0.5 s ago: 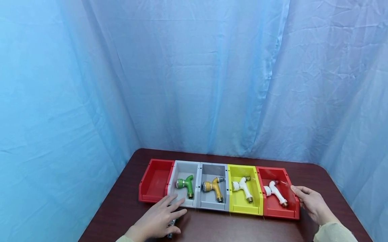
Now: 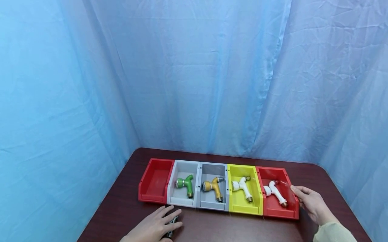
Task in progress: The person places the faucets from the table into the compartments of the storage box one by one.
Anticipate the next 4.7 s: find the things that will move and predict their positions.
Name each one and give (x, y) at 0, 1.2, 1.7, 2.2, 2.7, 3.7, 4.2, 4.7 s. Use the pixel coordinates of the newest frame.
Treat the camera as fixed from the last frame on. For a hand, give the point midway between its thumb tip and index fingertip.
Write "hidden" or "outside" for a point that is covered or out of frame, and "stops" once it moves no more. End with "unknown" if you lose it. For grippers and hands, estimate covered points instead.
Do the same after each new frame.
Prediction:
chrome metal faucet: (171, 224) (169, 224) (169, 222) (168, 217) (163, 205) (156, 188) (157, 185) (156, 184)
left hand: (180, 232) (176, 236) (175, 234) (174, 229) (171, 214) (163, 196) (164, 192) (163, 191)

